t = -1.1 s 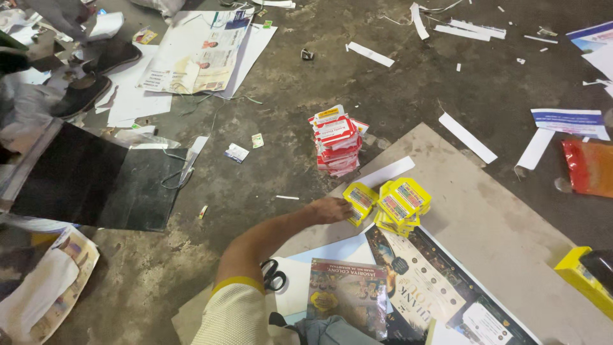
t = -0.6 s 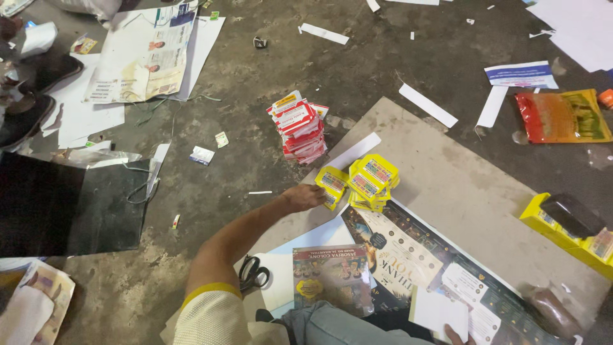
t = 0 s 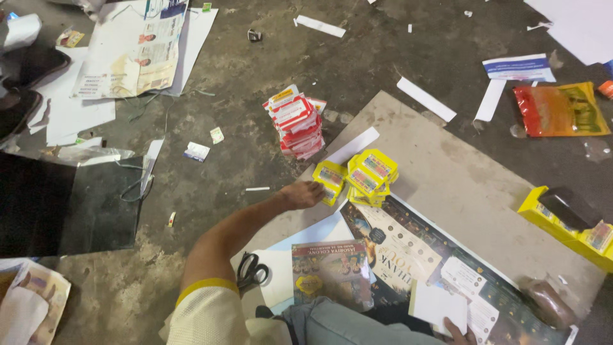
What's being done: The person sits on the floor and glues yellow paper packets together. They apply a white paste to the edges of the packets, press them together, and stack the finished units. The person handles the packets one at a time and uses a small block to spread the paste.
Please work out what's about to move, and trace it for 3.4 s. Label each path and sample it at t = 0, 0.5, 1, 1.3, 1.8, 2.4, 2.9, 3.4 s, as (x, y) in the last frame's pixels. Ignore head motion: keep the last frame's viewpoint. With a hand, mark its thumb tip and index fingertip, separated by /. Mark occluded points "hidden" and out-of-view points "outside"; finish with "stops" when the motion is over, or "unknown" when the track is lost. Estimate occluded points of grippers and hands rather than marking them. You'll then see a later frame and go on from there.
stack of flat yellow packets with white backs: (438, 307) (454, 309) (447, 302) (477, 301) (463, 310) (464, 304) (476, 326) (465, 307)
flat yellow packet with white back: (329, 178) (321, 173) (434, 293) hidden hidden hidden hidden hidden
left hand: (321, 199)/(328, 191) (315, 186)/(316, 178) (431, 295)/(431, 293) (443, 298)/(449, 270) (459, 308)/(480, 304) (457, 299)/(475, 297) (488, 311)/(489, 315) (470, 291)/(481, 284)
right hand: (442, 308)/(446, 292) (448, 300)/(462, 279) (467, 312)/(474, 305) (467, 322)/(488, 310) (471, 330)/(486, 321) (475, 308)/(485, 300) (472, 309)/(482, 309) (472, 316)/(477, 314)

